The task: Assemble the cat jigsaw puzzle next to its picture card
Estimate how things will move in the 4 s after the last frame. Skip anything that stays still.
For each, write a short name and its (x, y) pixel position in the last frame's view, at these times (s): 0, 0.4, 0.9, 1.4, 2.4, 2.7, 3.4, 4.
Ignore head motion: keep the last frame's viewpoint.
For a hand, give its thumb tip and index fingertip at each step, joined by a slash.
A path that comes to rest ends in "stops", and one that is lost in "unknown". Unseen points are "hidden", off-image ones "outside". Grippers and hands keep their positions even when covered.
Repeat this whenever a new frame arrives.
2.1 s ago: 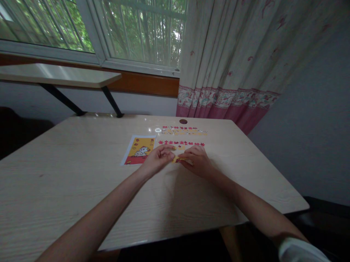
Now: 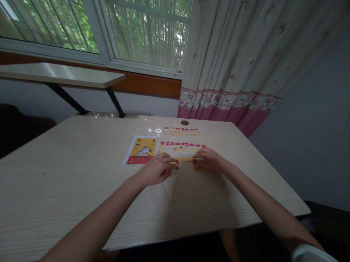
left hand: (171, 170)/(179, 170) (172, 170)/(179, 169) (164, 156)/(165, 154) (160, 153)/(159, 153) stops
right hand: (196, 165)/(193, 159) (196, 170)/(193, 161) (200, 162)/(197, 155) (207, 152)/(206, 150) stops

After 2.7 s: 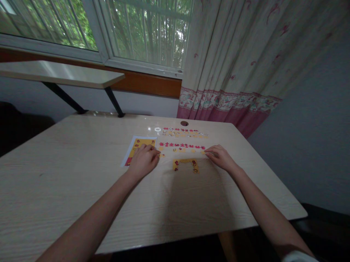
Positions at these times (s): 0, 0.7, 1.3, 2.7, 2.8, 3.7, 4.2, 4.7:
yellow edge piece with red spot: (163, 155) (163, 155) (163, 155) hidden hidden (166, 154) (172, 156) (183, 161)
left hand: (159, 155)/(159, 154) (159, 157)/(161, 155) (160, 156)/(161, 154) (178, 150)/(179, 149) (177, 149)/(177, 147) (164, 154)/(164, 153) (170, 156)/(168, 157) (182, 164)/(178, 164)
right hand: (207, 154)/(205, 153) (206, 154)/(204, 153) (205, 154)/(204, 153) (202, 153)/(200, 152) (205, 151)/(203, 151) (206, 152)/(203, 151) (197, 155)/(195, 155) (187, 162)/(186, 162)

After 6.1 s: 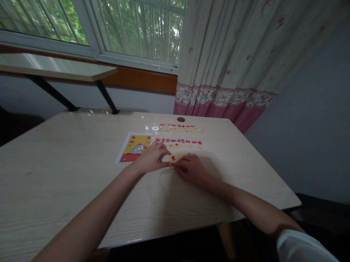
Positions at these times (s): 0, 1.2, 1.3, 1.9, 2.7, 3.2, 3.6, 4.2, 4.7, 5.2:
yellow puzzle piece with coin drawing: (170, 146) (170, 146) (170, 146) (170, 146) (170, 146) (179, 147) (185, 152) (191, 150) (184, 154) (181, 156)
left hand: (171, 164)/(171, 155) (155, 146)/(155, 146) (155, 147)/(157, 146) (165, 150)/(167, 147) (170, 148)/(170, 147) (178, 147)/(177, 146) (184, 153)/(180, 151) (168, 153)/(170, 151) (180, 160)/(182, 160) (182, 161)/(178, 166)
right hand: (176, 168)/(176, 167) (203, 146)/(202, 147) (204, 146)/(202, 146) (204, 146)/(202, 146) (201, 148)/(200, 148) (193, 150)/(191, 149) (187, 156)/(188, 153) (194, 153)/(194, 149) (188, 156)/(187, 153) (186, 158)/(181, 154)

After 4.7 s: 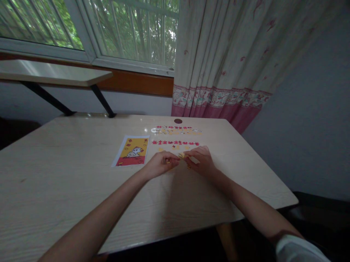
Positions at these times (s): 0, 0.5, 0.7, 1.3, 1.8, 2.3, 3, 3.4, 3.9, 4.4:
yellow puzzle piece with coin drawing: (181, 156) (178, 158) (178, 156) (178, 158) (184, 153) (176, 163) (171, 173) stops
left hand: (178, 162)/(179, 162) (179, 163)/(176, 168) (178, 160)/(175, 163) (175, 156)/(173, 159) (167, 158)/(168, 153) (166, 163)/(169, 156) (167, 164)/(168, 158) (167, 164)/(168, 158) (157, 153)/(158, 148) (128, 147)/(128, 140)
right hand: (185, 158)/(184, 155) (183, 160)/(178, 155) (184, 159)/(179, 157) (182, 160)/(181, 156) (187, 156)/(184, 153) (178, 164)/(178, 162) (173, 176)/(170, 174) (172, 177)/(170, 174) (178, 171)/(175, 168) (195, 150)/(194, 151)

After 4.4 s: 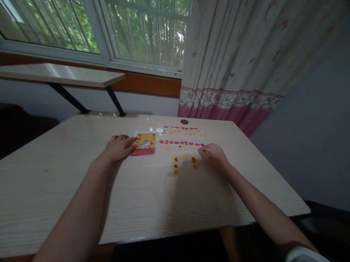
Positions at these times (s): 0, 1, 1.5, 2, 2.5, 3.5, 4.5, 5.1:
left hand: (136, 145)/(136, 138) (136, 141)/(136, 136) (136, 141)/(137, 137) (136, 141)/(137, 137) (135, 142)/(137, 137) (175, 157)/(177, 156) (166, 151)/(165, 152) (170, 151)/(168, 150)
right hand: (201, 151)/(199, 152) (202, 153)/(200, 154) (202, 154)/(200, 153) (202, 154)/(199, 153) (209, 148)/(207, 148) (205, 150)/(203, 150) (199, 154)/(196, 150) (199, 153)/(197, 149)

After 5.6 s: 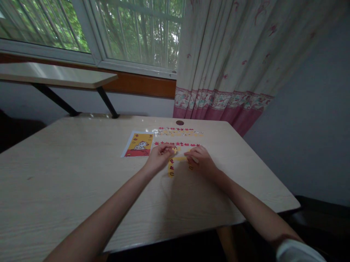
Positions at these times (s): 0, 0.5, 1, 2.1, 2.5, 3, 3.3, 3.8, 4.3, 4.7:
mostly plain yellow puzzle piece: (175, 150) (184, 157) (183, 155) (191, 173) (192, 173) (193, 172) (193, 173) (192, 173) (189, 169) (189, 169)
left hand: (175, 151)/(175, 148) (182, 156)/(179, 156) (183, 156)/(180, 153) (167, 158)/(169, 158) (168, 159)/(169, 158) (168, 159)/(169, 158) (168, 160)/(169, 158) (170, 171)/(170, 159) (168, 167)/(168, 156) (167, 168)/(167, 155)
right hand: (189, 157)/(185, 155) (183, 160)/(184, 156) (186, 158)/(186, 155) (195, 175)/(195, 172) (194, 175)/(192, 171) (194, 174)/(193, 173) (194, 171)/(192, 170) (191, 174)/(187, 163) (190, 170)/(185, 161) (189, 169)/(185, 160)

